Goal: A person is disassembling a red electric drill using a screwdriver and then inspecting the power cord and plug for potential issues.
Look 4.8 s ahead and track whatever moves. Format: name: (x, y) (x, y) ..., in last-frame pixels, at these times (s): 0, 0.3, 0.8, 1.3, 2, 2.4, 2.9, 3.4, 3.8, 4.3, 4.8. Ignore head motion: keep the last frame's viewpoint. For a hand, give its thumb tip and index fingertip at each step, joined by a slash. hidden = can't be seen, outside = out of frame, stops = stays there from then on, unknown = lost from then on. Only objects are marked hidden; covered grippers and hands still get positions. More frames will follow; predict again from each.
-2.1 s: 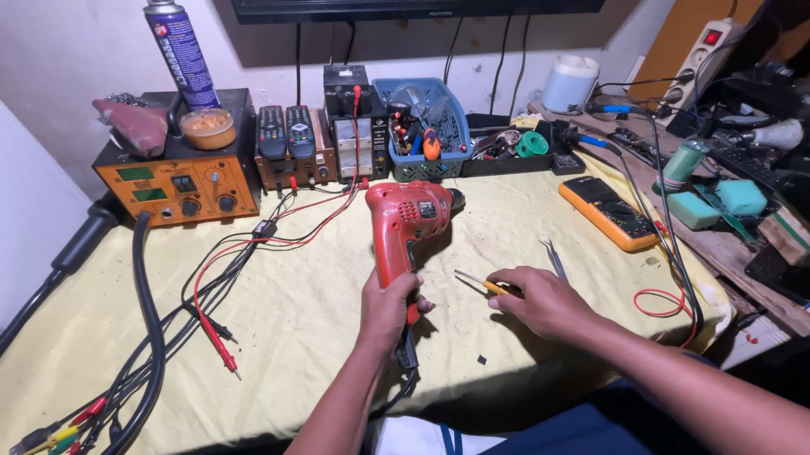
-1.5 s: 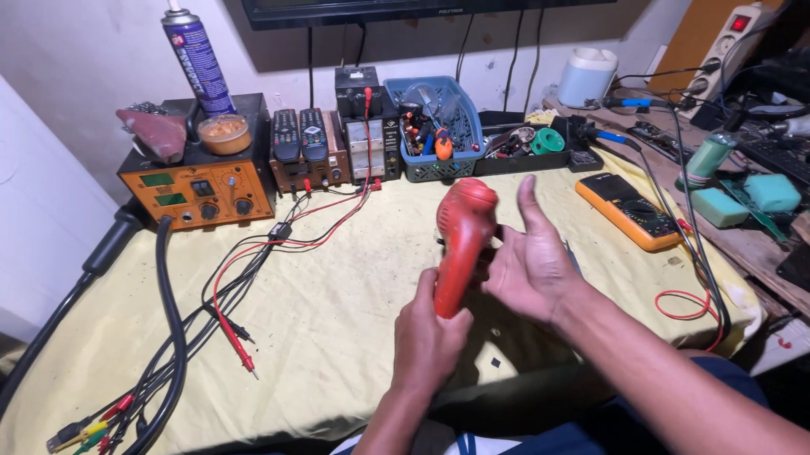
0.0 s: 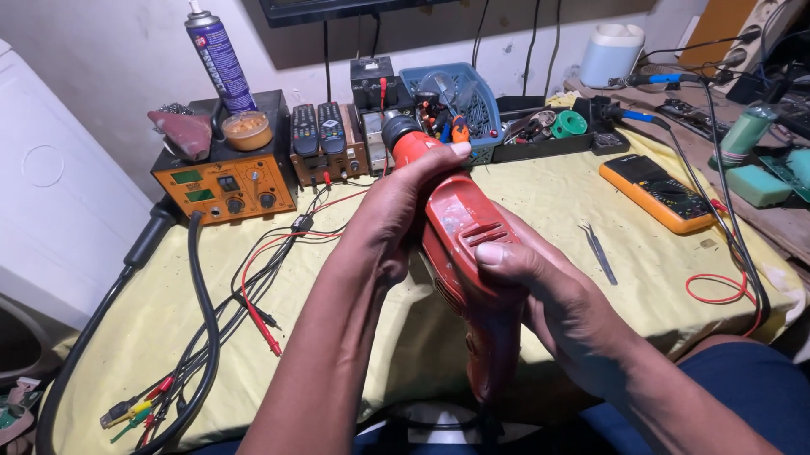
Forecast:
red electric drill: (466, 246) (460, 245) (462, 245) (439, 254) (410, 293) (413, 294) (414, 289) (414, 287) (406, 277) stops
black power cord with plug: (437, 427) (437, 427) (437, 427) (504, 396) (570, 366) (558, 332) (541, 321) (544, 319) (544, 324) stops
left hand: (466, 147)/(462, 167) (446, 164)/(443, 171) (430, 179)/(435, 182) (450, 177)/(434, 194) (360, 227)/(407, 230) (404, 224)/(410, 240) (428, 224)/(404, 237) (410, 236)/(368, 229) (467, 354)/(456, 300) (468, 352)/(455, 302) (468, 352)/(451, 306)
right hand: (486, 251)/(445, 203) (480, 256)/(442, 203) (485, 258)/(447, 205) (441, 260)/(429, 203) (534, 391)/(529, 389) (526, 358)/(519, 347) (511, 350)/(523, 344) (513, 346)/(517, 339) (528, 338)/(522, 326) stops

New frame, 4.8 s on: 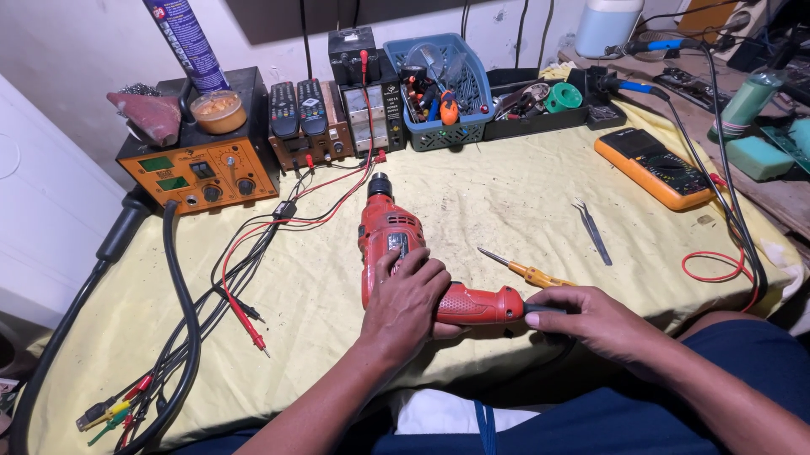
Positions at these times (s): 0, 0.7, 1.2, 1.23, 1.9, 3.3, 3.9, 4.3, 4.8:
red electric drill: (394, 257) (394, 255) (394, 254) (394, 254) (408, 266) (386, 270) (389, 269) (400, 274) (402, 268)
black power cord with plug: (542, 308) (545, 308) (544, 307) (544, 307) (558, 336) (558, 336) (558, 336) (571, 346) (593, 258)
left hand: (460, 335)/(441, 290) (459, 334)/(440, 289) (459, 333)/(438, 289) (460, 333)/(439, 284) (393, 233)/(362, 238) (379, 235)/(356, 242) (376, 236)/(355, 245) stops
right hand: (525, 320)/(518, 311) (531, 323)/(522, 309) (540, 320)/(528, 308) (539, 320)/(528, 308) (454, 265)/(453, 270) (410, 266)/(423, 274) (490, 246)/(483, 271) (563, 380)/(532, 361) (616, 264)/(583, 282)

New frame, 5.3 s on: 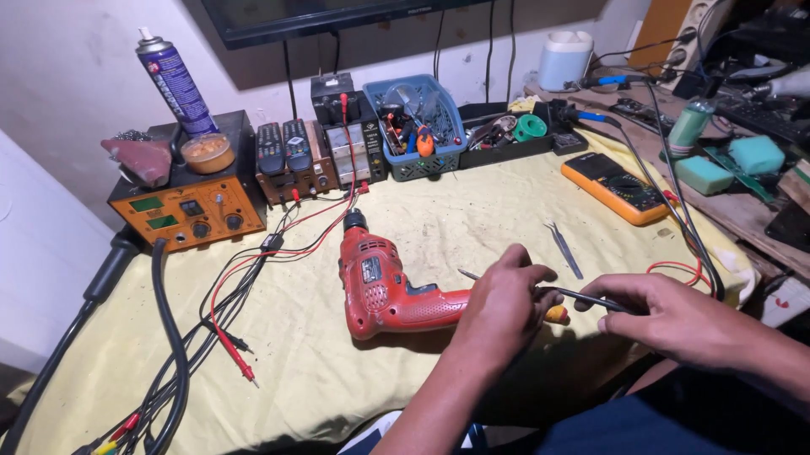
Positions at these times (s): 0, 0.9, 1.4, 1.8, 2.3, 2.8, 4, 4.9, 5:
black power cord with plug: (585, 298) (607, 302) (599, 268) (564, 252) (529, 184) (448, 197) (498, 292) (457, 265) (456, 262)
yellow-handled screwdriver: (553, 312) (553, 312) (553, 312) (553, 312) (553, 312) (553, 312) (553, 230) (506, 186) (504, 185)
metal tweezers: (566, 250) (566, 250) (566, 250) (566, 250) (566, 250) (566, 250) (562, 250) (507, 198) (502, 196)
left hand: (555, 291)/(551, 281) (608, 336)/(568, 283) (571, 292)/(575, 293) (477, 230)/(479, 229) (495, 230)/(475, 227) (521, 242)/(516, 237) (477, 260)/(485, 267) (482, 269)/(489, 279) (483, 268)/(492, 282)
right hand: (598, 320)/(572, 306) (660, 263)/(629, 261) (633, 268)/(603, 252) (663, 305)/(673, 291) (643, 221)/(616, 231) (501, 204)/(483, 199) (571, 246)/(576, 252) (508, 204)/(526, 199) (505, 203)/(523, 199)

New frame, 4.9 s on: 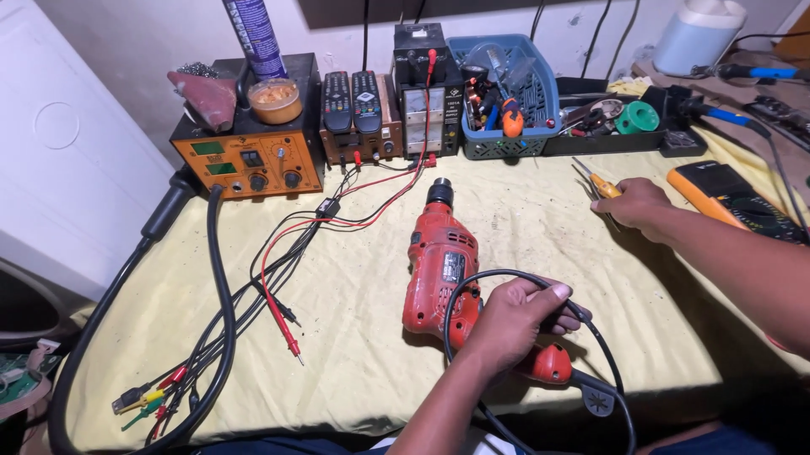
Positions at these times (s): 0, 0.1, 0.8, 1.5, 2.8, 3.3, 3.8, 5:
black power cord with plug: (557, 293) (557, 292) (559, 291) (586, 281) (651, 231) (620, 252) (626, 234) (625, 226)
yellow-handled screwdriver: (602, 186) (599, 184) (626, 194) (658, 216) stops
left hand: (567, 288)/(571, 299) (569, 287)/(575, 303) (547, 273)/(556, 278) (532, 260)/(542, 272) (663, 296)/(640, 291) (677, 278)/(701, 312) (680, 345)/(664, 311) (665, 225)/(703, 250)
right hand: (591, 204)/(613, 201) (588, 202)/(609, 200) (632, 207)/(647, 191) (652, 350)/(634, 353) (668, 282)/(651, 307) (673, 237)/(625, 264) (695, 265)/(657, 271) (711, 332)/(688, 349)

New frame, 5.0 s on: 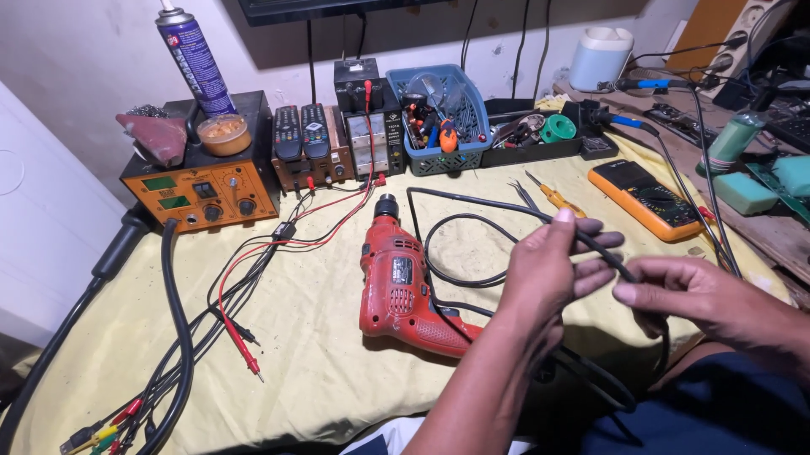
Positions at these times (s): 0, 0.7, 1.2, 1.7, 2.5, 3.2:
black power cord with plug: (544, 217) (563, 257) (518, 303) (533, 297) (567, 292) (563, 267)
left hand: (563, 208)/(596, 226) (627, 309)/(630, 322) (736, 440)/(714, 441) (479, 327)/(463, 300) (556, 269)/(519, 252) (485, 310)/(450, 278)

